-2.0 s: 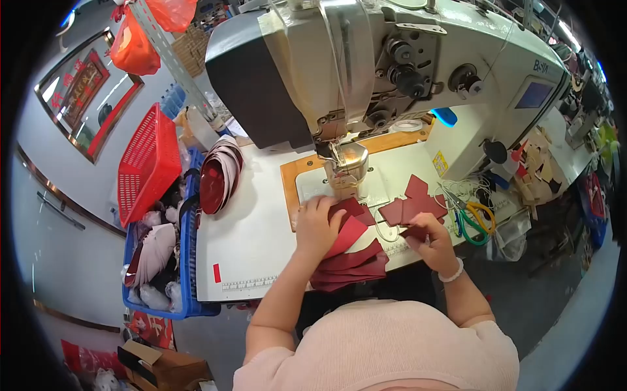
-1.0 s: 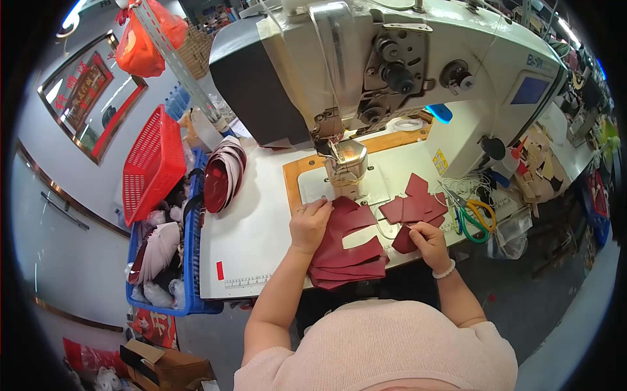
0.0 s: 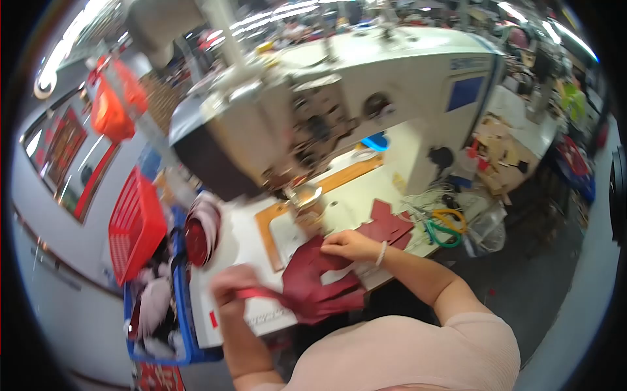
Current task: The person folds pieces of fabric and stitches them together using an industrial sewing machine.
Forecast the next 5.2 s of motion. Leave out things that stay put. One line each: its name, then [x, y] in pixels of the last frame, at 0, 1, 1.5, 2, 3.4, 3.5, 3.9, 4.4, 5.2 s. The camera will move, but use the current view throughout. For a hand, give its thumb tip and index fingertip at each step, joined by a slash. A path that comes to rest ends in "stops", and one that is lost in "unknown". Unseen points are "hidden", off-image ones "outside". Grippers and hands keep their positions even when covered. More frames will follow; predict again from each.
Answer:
large U-shaped burgundy fabric piece: [298, 277] [292, 224] [292, 226] [282, 214] [282, 229] [281, 226] [295, 230] [296, 233] [169, 262]
small burgundy fabric piece: [331, 256] [309, 208] [312, 203] [313, 204] hidden hidden [312, 216] [309, 211] [309, 211]
left hand: [248, 294]/[248, 287] [294, 209]/[297, 205] [291, 205]/[293, 198] [291, 222]/[294, 215] [284, 225]/[279, 220] [284, 223]/[279, 218] [295, 224]/[293, 222] [288, 231]/[287, 224] [182, 340]/[169, 274]
right hand: [323, 250]/[323, 250] [307, 197]/[309, 195] [306, 193]/[310, 195] [322, 221]/[315, 217] [329, 172]/[327, 169] [333, 168]/[332, 165] [322, 204]/[315, 205] [317, 207]/[313, 199] [315, 205]/[314, 198]

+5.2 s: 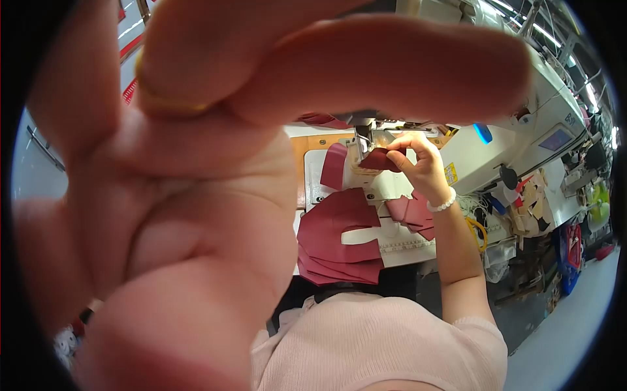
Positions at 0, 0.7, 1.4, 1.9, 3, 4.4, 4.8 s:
large U-shaped burgundy fabric piece: [333, 166] [333, 166] [337, 158] [334, 163] [350, 156] [360, 163] [357, 159]
left hand: outside/[419, 232] outside/[293, 327] [332, 188]/[345, 186] [330, 150]/[328, 133] [351, 149]/[345, 130] [367, 152]/[367, 150] [361, 146]/[363, 141]
right hand: [388, 156]/[392, 149] [389, 154]/[392, 146] [391, 157]/[393, 148] [391, 157]/[393, 148] [384, 152]/[385, 153] [388, 136]/[399, 142] [385, 134]/[395, 142]

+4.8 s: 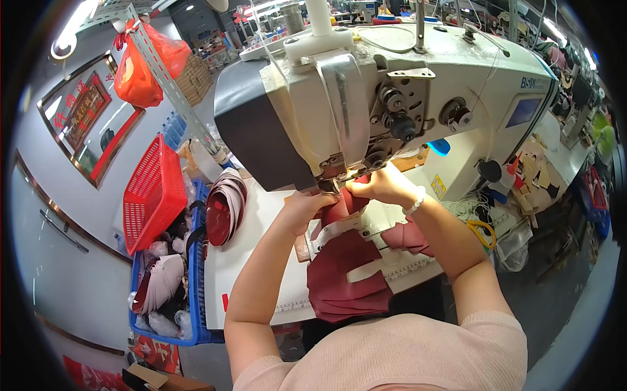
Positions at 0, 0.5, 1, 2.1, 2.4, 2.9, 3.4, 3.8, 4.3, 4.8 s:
large U-shaped burgundy fabric piece: [333, 210] [333, 209] [332, 210] [319, 202] [313, 195] [314, 201] stops
small burgundy fabric piece: [356, 195] [354, 197] [357, 192] [346, 182] hidden hidden hidden hidden hidden hidden
small burgundy fabric piece: hidden hidden hidden hidden [407, 234] [418, 217] [415, 217] [409, 213] [404, 228] [465, 183]
small burgundy fabric piece: hidden hidden hidden hidden hidden hidden hidden [417, 225] [406, 247] [411, 220]
left hand: [333, 198]/[336, 191] [334, 198]/[338, 191] [337, 222]/[339, 206] [309, 215]/[308, 198] [308, 192]/[302, 187] [298, 202]/[295, 200] [402, 257]/[406, 248] [411, 230]/[407, 221] [404, 239]/[403, 231] [403, 210]/[400, 209]
right hand: [350, 181]/[363, 183] [349, 184]/[348, 175] [365, 212]/[358, 205] [367, 195]/[355, 186] [367, 183]/[365, 180] [425, 248]/[417, 235] [420, 219]/[417, 216] [419, 223]/[417, 221] [406, 230]/[406, 231] [465, 198]/[467, 197]

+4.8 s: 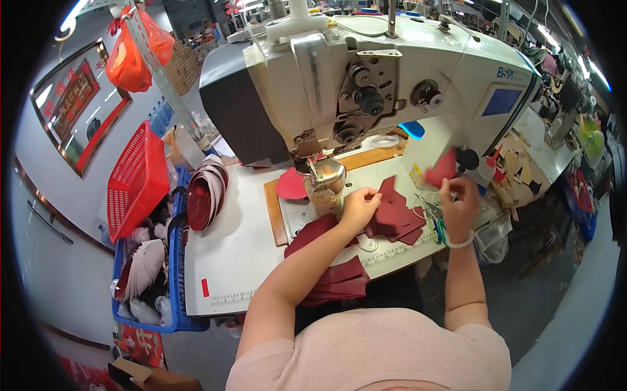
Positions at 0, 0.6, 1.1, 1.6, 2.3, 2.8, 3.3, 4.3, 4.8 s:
small burgundy fabric piece: [442, 169] [350, 220] [336, 247] [331, 239] [306, 188] [306, 189] [303, 182] [359, 239] [349, 198]
left hand: [380, 196]/[377, 196] [340, 230]/[339, 216] [326, 243]/[324, 240] [329, 233]/[329, 231] [307, 175]/[310, 173] [307, 176]/[310, 177] [287, 169]/[299, 168] [340, 242]/[336, 236] [307, 222]/[307, 216]
right hand: [441, 184]/[444, 182] [365, 224]/[367, 208] [341, 246]/[341, 237] [337, 236]/[338, 233] [376, 243]/[379, 239] [376, 243]/[379, 240] [376, 242]/[379, 238] [363, 247]/[363, 236] [350, 192]/[354, 184]

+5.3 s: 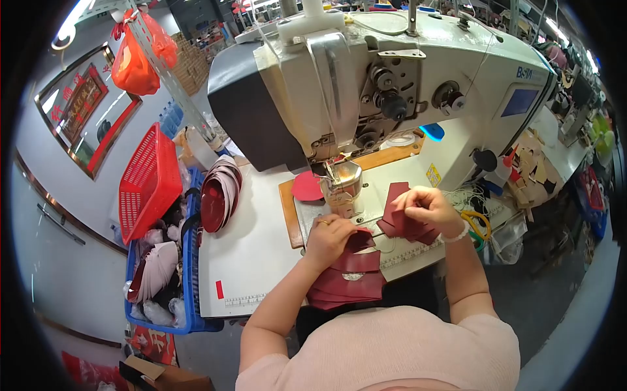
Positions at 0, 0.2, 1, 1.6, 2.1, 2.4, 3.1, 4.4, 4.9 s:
small burgundy fabric piece: [408, 221] [391, 239] [354, 192] [354, 183] [351, 182] [350, 185] [341, 170] hidden [357, 185]
large U-shaped burgundy fabric piece: [350, 244] [359, 242] [277, 201] [318, 206] [319, 216] [314, 199] [311, 216] [307, 220] [302, 199]
left hand: [354, 234]/[355, 230] [362, 233]/[364, 229] [299, 196]/[299, 190] [327, 181]/[328, 175] [324, 187]/[322, 176] [327, 202]/[332, 193] [319, 186]/[322, 180] [307, 240]/[318, 238] [301, 193]/[305, 191]
right hand: [406, 212]/[409, 213] [390, 231]/[394, 231] [350, 186]/[355, 182] [344, 176]/[350, 178] [350, 182]/[356, 168] [360, 203]/[353, 200] [358, 178]/[343, 171] [357, 160]/[353, 155] [368, 178]/[366, 175]

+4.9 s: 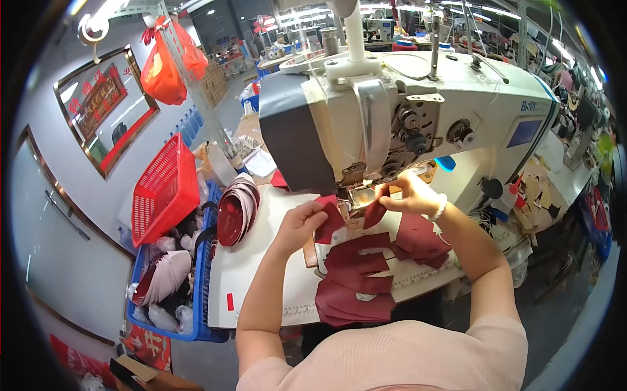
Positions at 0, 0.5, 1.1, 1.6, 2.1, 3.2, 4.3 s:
small burgundy fabric piece: [375, 210] [370, 204] [370, 202] [369, 204] [367, 201] [360, 193] hidden
large U-shaped burgundy fabric piece: [328, 219] [346, 221] [347, 216] [328, 208] [327, 207] [329, 210] [323, 206]
left hand: [323, 214]/[326, 213] [348, 208]/[351, 210] [346, 204]/[350, 203] [347, 228]/[352, 221] [347, 225]/[351, 217] [333, 216]/[323, 193] [300, 201]/[295, 199]
right hand: [385, 204]/[383, 201] [368, 191]/[372, 189] [366, 193]/[366, 182] [376, 224]/[370, 220] [376, 220]/[369, 215] [377, 204]/[364, 198] [417, 235]/[410, 230]

